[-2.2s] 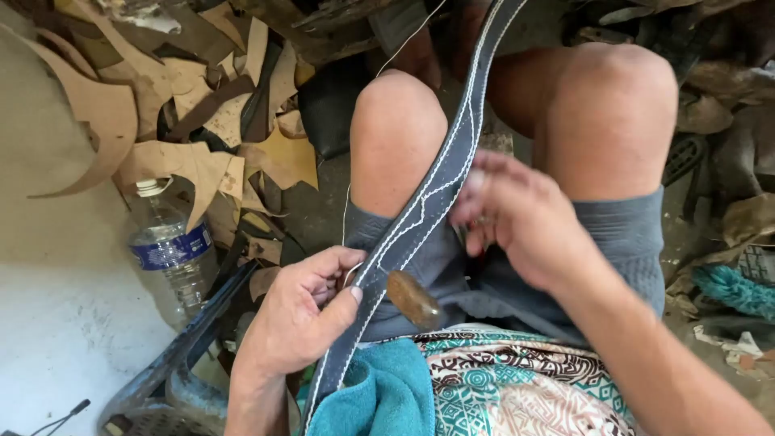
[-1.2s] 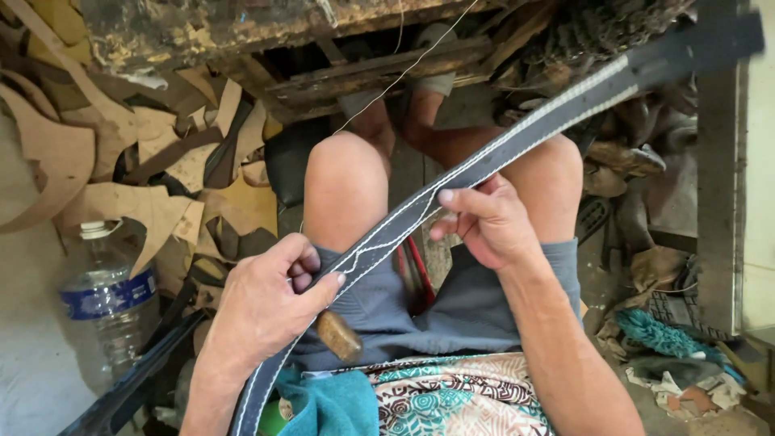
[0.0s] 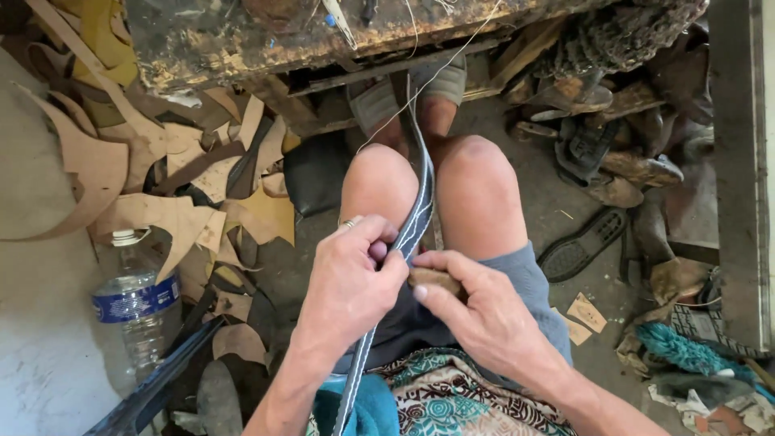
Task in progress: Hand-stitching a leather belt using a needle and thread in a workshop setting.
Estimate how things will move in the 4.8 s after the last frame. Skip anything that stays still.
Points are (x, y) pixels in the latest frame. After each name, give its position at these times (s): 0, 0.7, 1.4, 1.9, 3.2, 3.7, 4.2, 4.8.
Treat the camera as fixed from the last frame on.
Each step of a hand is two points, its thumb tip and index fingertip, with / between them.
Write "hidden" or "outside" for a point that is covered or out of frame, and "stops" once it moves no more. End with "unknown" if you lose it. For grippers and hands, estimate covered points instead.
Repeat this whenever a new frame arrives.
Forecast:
dark leather belt with white stitching: (406, 242) (400, 271) (401, 277) (400, 279) (398, 290) stops
wooden-handled stitching awl: (434, 282) (427, 285) hidden hidden hidden (423, 297) (441, 303) (440, 303)
white thread: (387, 124) (324, 231) (344, 232) (343, 234) (348, 233) (315, 250) (350, 242) (348, 240)
left hand: (392, 256)/(395, 252) (304, 314)/(319, 320) (369, 309)/(393, 272) (368, 304)/(390, 280) (374, 306)/(386, 285) (273, 332)/(294, 331) (388, 318)/(400, 286) (384, 314)/(398, 286)
right hand: (421, 289)/(414, 263) (419, 290)/(410, 277) (411, 291)/(416, 291) (411, 286)/(411, 271) (407, 327)/(406, 329) (416, 297)/(409, 288) (427, 303)/(416, 288) (426, 302)/(414, 289)

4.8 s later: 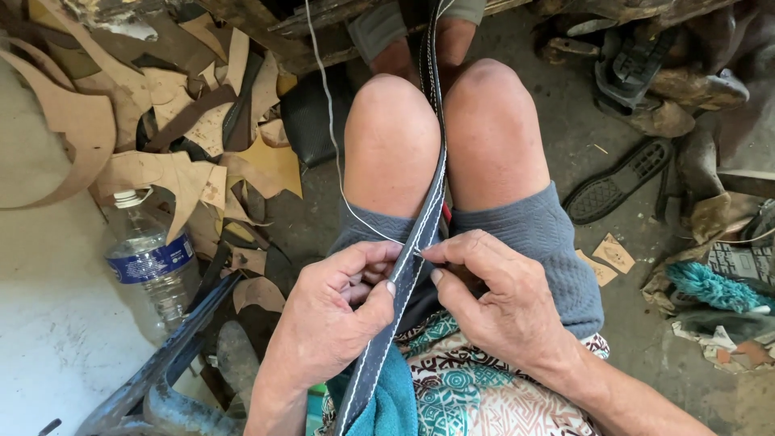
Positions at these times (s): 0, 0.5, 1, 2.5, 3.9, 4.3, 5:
dark leather belt with white stitching: (412, 257) (413, 257) (406, 250) (417, 254) (414, 261) (426, 264) (416, 263)
white thread: (345, 200) (345, 200) (343, 202) (391, 194) (397, 198) (395, 199) (339, 231)
left hand: (392, 286)/(408, 251) (400, 289)/(416, 253) (393, 285)/(407, 251) (394, 263)/(410, 249) (392, 272)/(402, 241) (383, 292)/(405, 272) (409, 317)/(409, 257)
right hand: (441, 270)/(426, 256) (446, 265)/(430, 256) (425, 265)/(414, 249) (432, 263)/(440, 262) (455, 274)/(445, 243) (437, 355)/(424, 347) (433, 275)/(427, 261)

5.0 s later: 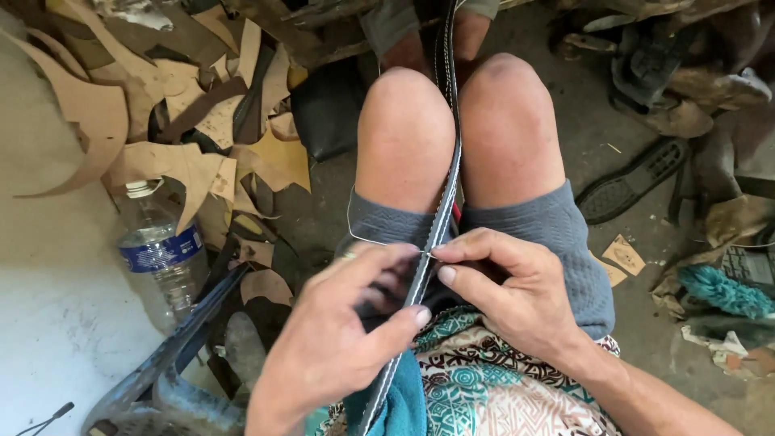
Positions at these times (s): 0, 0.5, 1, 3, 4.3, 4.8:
wooden-handled stitching awl: (478, 268) (477, 274) (476, 275) hidden (468, 266) (448, 262)
white thread: (351, 224) (352, 222) (352, 223) (341, 188) (329, 201) (332, 205)
left hand: (420, 312)/(420, 252) (409, 294)/(426, 257) (408, 292)/(426, 256) (376, 251)/(391, 228) (389, 271)/(390, 279) (377, 299)/(391, 301)

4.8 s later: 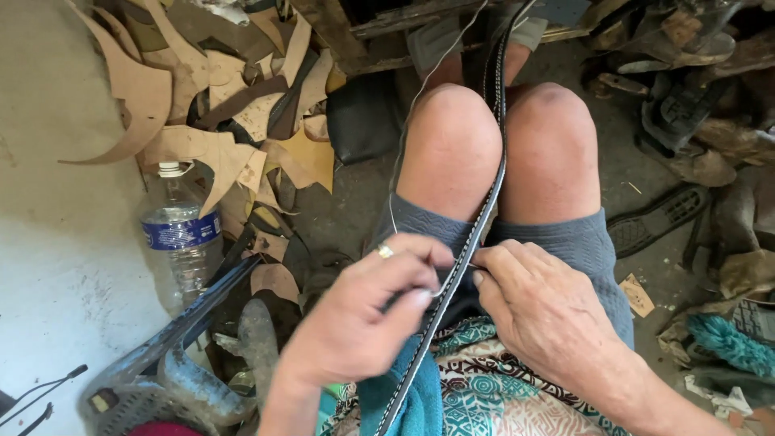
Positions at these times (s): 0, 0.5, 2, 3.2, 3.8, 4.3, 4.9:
wooden-handled stitching awl: (484, 270) hidden (510, 268) (511, 276) (509, 283) (509, 284) (513, 273)
white thread: (392, 200) (389, 201) (397, 199) (396, 214) stops
left hand: (425, 292)/(436, 297) (440, 269)/(455, 259) (446, 273)/(458, 250) (452, 315)/(447, 252) (450, 290)/(465, 268) (448, 294)/(464, 265) (442, 289)/(455, 256)
right hand: (479, 276)/(476, 264) (476, 269)/(476, 264) (512, 272)/(504, 240) (483, 280)/(474, 268) (493, 273)/(483, 266) (490, 275)/(478, 267) (478, 277)/(465, 263)

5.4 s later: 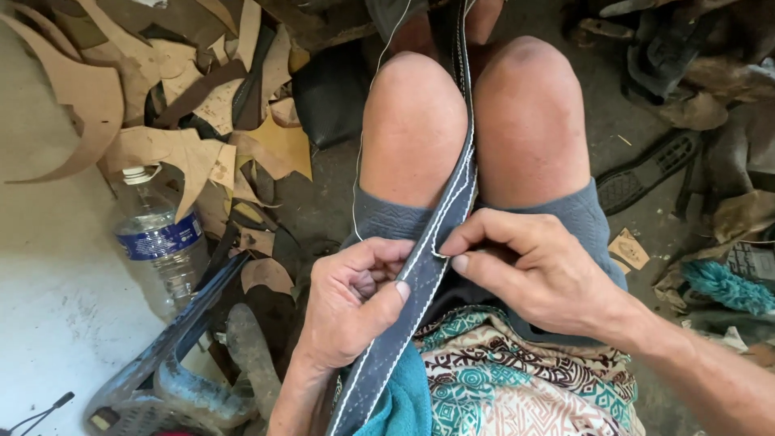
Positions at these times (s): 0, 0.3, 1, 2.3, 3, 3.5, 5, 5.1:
dark leather belt with white stitching: (426, 260) (424, 259) (423, 263) (436, 241) (431, 235) (463, 265) stops
wooden-handled stitching awl: (490, 253) (491, 247) (488, 258) hidden hidden (509, 281) hidden hidden
left hand: (407, 286)/(420, 250) (402, 286)/(415, 251) (403, 290)/(416, 251) (414, 277)/(427, 245) (411, 273)/(420, 242) (437, 296)/(444, 255) (437, 294)/(445, 261) (436, 295)/(445, 281)
right hand: (460, 258)/(446, 255) (460, 254)/(449, 252) (456, 260)/(448, 258) (457, 274)/(453, 263) (440, 264)/(446, 260) (482, 283)/(483, 269) (481, 272)/(488, 265) (478, 271)/(487, 263)

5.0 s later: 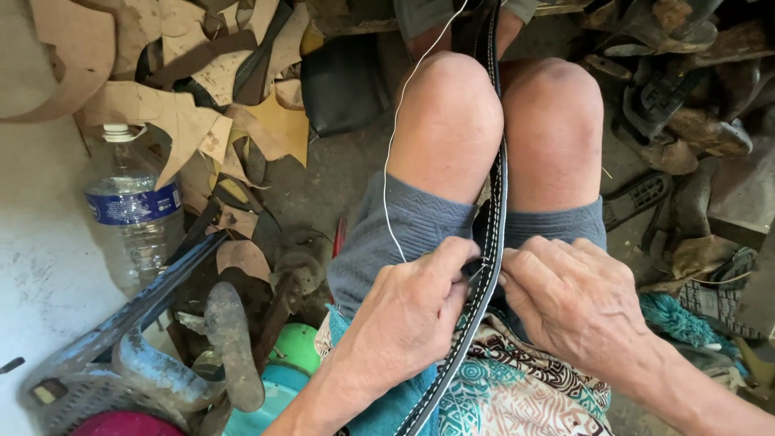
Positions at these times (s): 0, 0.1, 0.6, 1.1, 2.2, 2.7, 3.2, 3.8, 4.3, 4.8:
dark leather belt with white stitching: (489, 264) (490, 266) (488, 261) (485, 263) (490, 286) (433, 263) (437, 263) (445, 256) (449, 265) (449, 265)
wooden-handled stitching awl: hidden hidden (509, 267) (535, 268) hidden hidden hidden hidden (482, 276) (504, 291)
white thread: (386, 200) (387, 201) (389, 193) (395, 187) (407, 189) (357, 179) (381, 217) (389, 208) (385, 215) (383, 216)
left hand: (459, 288)/(472, 256) (458, 289)/(470, 276) (467, 271)/(483, 259) (461, 269)/(480, 256) (435, 289)/(455, 294) (327, 253)/(354, 259) (446, 284)/(441, 254) (441, 252)/(417, 271) (436, 277)/(453, 260) (434, 275)/(450, 260)
right hand: (501, 272)/(508, 266) (499, 271)/(507, 264) (515, 273)/(512, 252) (533, 272)/(525, 239) (517, 389)/(500, 376) (455, 306)/(435, 294) (454, 306)/(443, 298) (461, 300)/(439, 288) (482, 286)/(470, 268) (486, 279)/(475, 266)

